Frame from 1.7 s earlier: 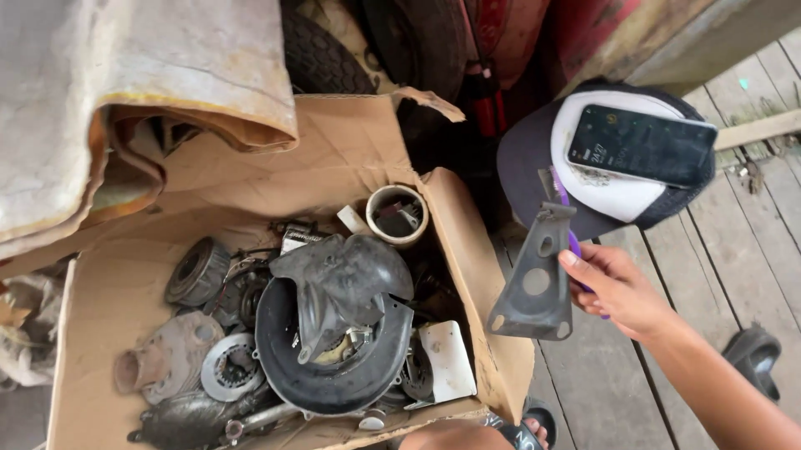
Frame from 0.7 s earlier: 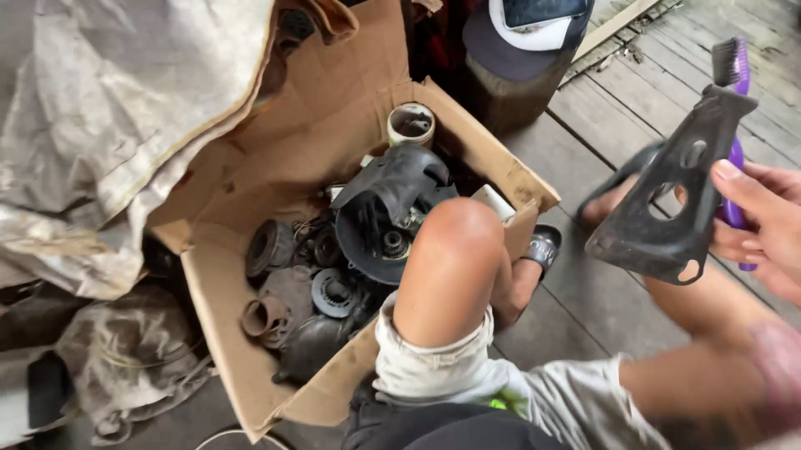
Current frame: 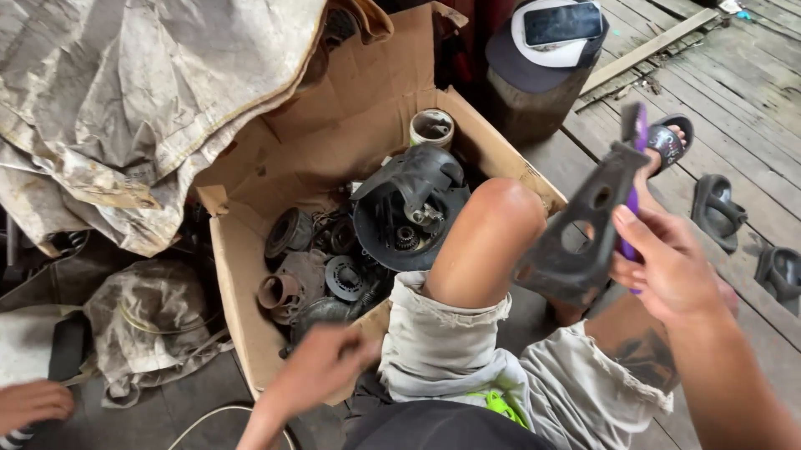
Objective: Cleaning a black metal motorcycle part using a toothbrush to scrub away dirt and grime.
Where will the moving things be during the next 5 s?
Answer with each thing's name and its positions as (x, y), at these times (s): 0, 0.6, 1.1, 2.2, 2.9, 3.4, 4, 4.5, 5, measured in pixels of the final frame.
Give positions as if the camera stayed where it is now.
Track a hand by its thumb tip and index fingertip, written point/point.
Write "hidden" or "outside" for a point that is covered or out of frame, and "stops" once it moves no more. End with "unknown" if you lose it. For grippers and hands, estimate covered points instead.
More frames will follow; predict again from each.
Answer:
black triangular metal bracket: (582, 231) (551, 110) (526, 96) (557, 141) (548, 183) (551, 153) (544, 162) (545, 163) (572, 135)
purple toothbrush: (636, 181) (642, 16) (598, 92) (616, 119) (604, 168) (615, 128) (591, 178) (585, 168) (624, 138)
left hand: (382, 348)/(356, 369) (515, 79)/(595, 96) (498, 66)/(567, 74) (517, 106)/(607, 108) (520, 155)/(588, 160) (520, 116)/(597, 135) (524, 129)/(586, 125) (522, 134)/(588, 130) (546, 100)/(608, 105)
right hand: (618, 216)/(591, 229) (628, 46)/(603, 68) (617, 91)/(610, 111) (635, 116)/(637, 152) (625, 162)/(631, 186) (636, 123)/(645, 152) (610, 172)/(627, 193) (605, 160)/(606, 192) (642, 133)/(642, 156)

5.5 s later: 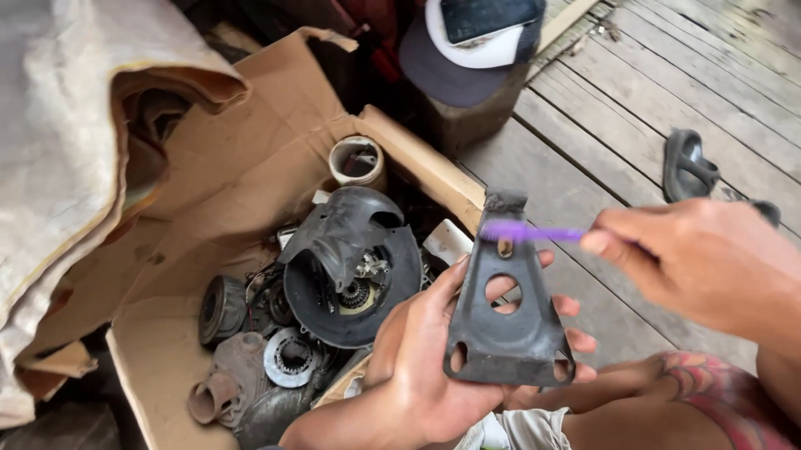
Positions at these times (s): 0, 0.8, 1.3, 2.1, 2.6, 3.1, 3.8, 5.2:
black triangular metal bracket: (506, 297) (518, 298) (477, 295) (359, 314) (341, 313) (358, 315) (465, 314) (513, 323)
purple toothbrush: (569, 235) (585, 252) outside (708, 401) (645, 361) (560, 307) (521, 267) (596, 236)
left hand: (477, 256)/(550, 260) (490, 257)/(553, 287) (440, 255)/(525, 252) (324, 287)/(400, 260) (306, 290)/(386, 259) (315, 285)/(402, 263) (431, 280)/(518, 309) (475, 272)/(569, 286)
right hand: (594, 242)/(621, 252) (613, 261)/(649, 278) (747, 267)/(763, 288) (623, 337)/(568, 297) (664, 373)/(645, 351) outside/(475, 417) (541, 283)/(533, 262) (612, 250)/(604, 226)

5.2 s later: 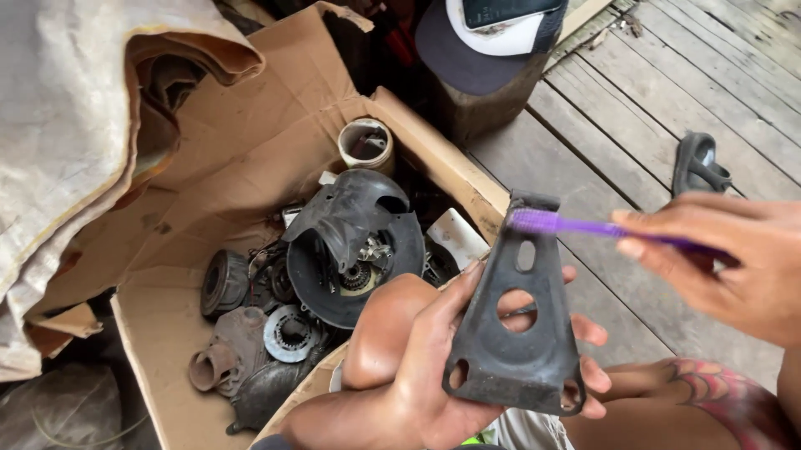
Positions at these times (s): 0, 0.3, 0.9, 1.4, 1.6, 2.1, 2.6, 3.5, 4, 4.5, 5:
black triangular metal bracket: (518, 310) (522, 302) (521, 303) (492, 282) (498, 300) (509, 319) (547, 314) (498, 319) (547, 244) (550, 295) (519, 287)
purple toothbrush: (607, 230) (607, 247) (609, 262) (586, 239) (602, 287) (573, 307) (618, 279) (593, 274) (612, 251) (628, 232) (599, 265)
left hand: (484, 259)/(577, 278) (492, 253)/(577, 270) (488, 257)/(577, 279) (455, 234)/(558, 252) (456, 258)/(556, 311) (467, 280)/(570, 303) (505, 267)/(609, 329) (462, 268)/(554, 329) (502, 172)/(571, 227) (514, 242)/(596, 269) (483, 240)/(571, 247)
right hand: (622, 245)/(616, 221) (626, 261)/(612, 235) (631, 275)/(613, 243) (608, 256)/(592, 227) (611, 312)/(598, 275) (608, 347)/(581, 306) (634, 316)/(619, 277) (616, 306)/(593, 267) unknown

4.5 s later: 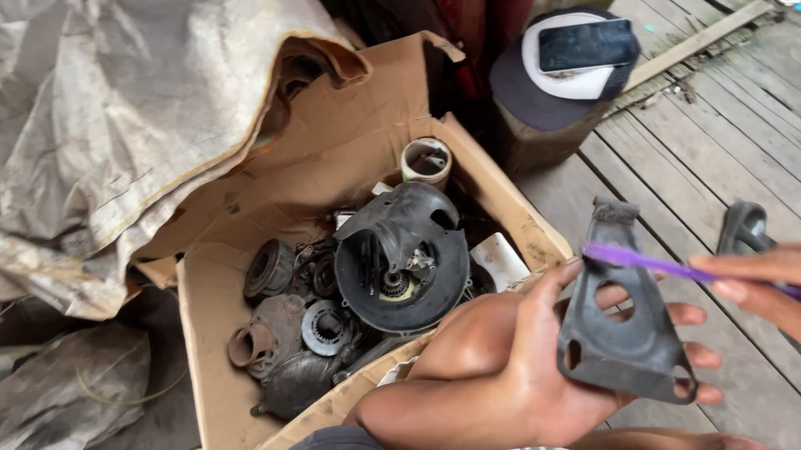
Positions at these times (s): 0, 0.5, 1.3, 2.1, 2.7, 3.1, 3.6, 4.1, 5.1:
black triangular metal bracket: (617, 306) (587, 296) (600, 284) (591, 278) (605, 287) (600, 275) (631, 337) (695, 287) (604, 264)
purple toothbrush: (686, 271) (671, 283) (663, 299) (648, 301) (665, 299) (683, 269) (756, 246) (753, 257) (748, 283)
left hand: (586, 254)/(667, 287) (555, 249)/(641, 266) (580, 251)/(661, 265) (569, 242)/(649, 260) (580, 250)/(660, 276) (579, 249)/(655, 261) (624, 285)/(711, 324) (573, 225)/(635, 235) (544, 200)/(652, 186)
right hand: (727, 285)/(696, 261) (693, 298)/(661, 263) (689, 314)/(658, 276) (678, 316)/(649, 280) (697, 320)/(676, 280) (716, 290)/(687, 265) (727, 281)/(718, 264) (757, 324)/(752, 303) (774, 294)/(740, 263)

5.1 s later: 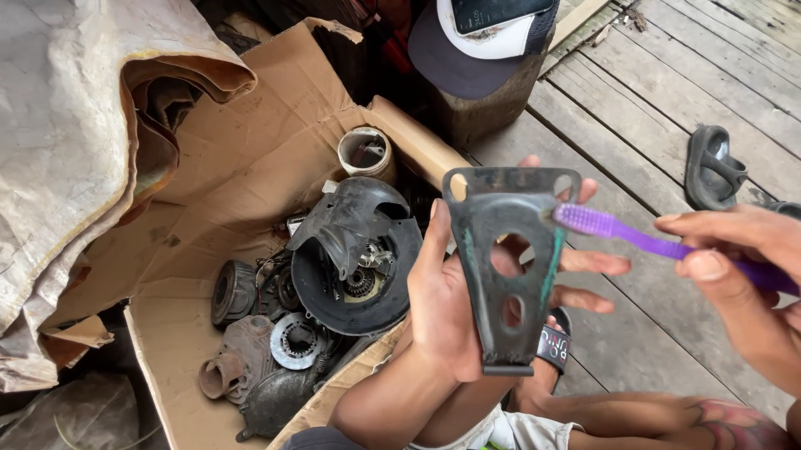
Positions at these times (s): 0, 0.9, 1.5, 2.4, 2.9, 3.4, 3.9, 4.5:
black triangular metal bracket: (511, 260) (533, 298) (521, 292) (530, 286) (517, 282) (520, 289) (519, 287) (484, 268)
purple toothbrush: (670, 249) (646, 254) (712, 276) (632, 280) (636, 262) (630, 269) (609, 296) (597, 354)
left hand: (437, 200)/(550, 163) (477, 226)/(593, 208) (460, 224)/(575, 195) (462, 220)/(571, 193) (453, 216)/(554, 186) (458, 218)/(558, 184) (462, 212)/(558, 185) (412, 216)/(483, 171)
right hand: (693, 259)/(662, 225) (657, 267)/(656, 249) (750, 293)/(741, 266) (653, 297)/(642, 274) (647, 294)/(634, 274) (649, 305)/(640, 275) (630, 321)/(619, 300) (632, 342)/(615, 330)

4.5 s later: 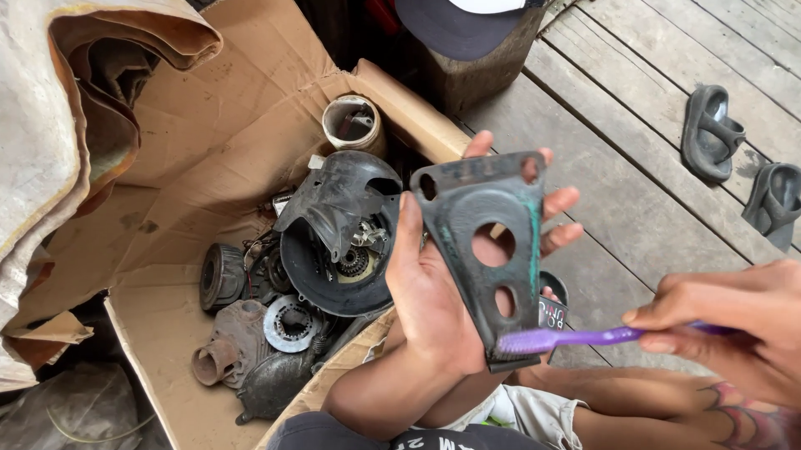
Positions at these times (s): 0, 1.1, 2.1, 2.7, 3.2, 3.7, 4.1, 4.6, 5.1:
black triangular metal bracket: (492, 250) (503, 261) (497, 254) (500, 257) (493, 257) (501, 258) (504, 261) (486, 256) (474, 254)
purple toothbrush: (611, 336) (628, 300) (617, 311) (633, 276) (640, 293) (642, 314) (648, 277) (634, 277) (670, 279)
left hand: (410, 195)/(489, 139) (417, 201)/(502, 150) (422, 197)/(496, 157) (421, 199)/(501, 153) (412, 200)/(490, 150) (420, 198)/(499, 151) (424, 199)/(507, 151) (404, 207)/(479, 154) (389, 207)/(459, 148)
right hand: (650, 322)/(631, 310) (668, 304)/(649, 275) (652, 316)/(645, 293) (662, 316)/(659, 272) (676, 318)/(675, 281) (689, 318)/(676, 282) (658, 296)/(648, 253) (643, 291)/(632, 272) (695, 296)/(669, 265)

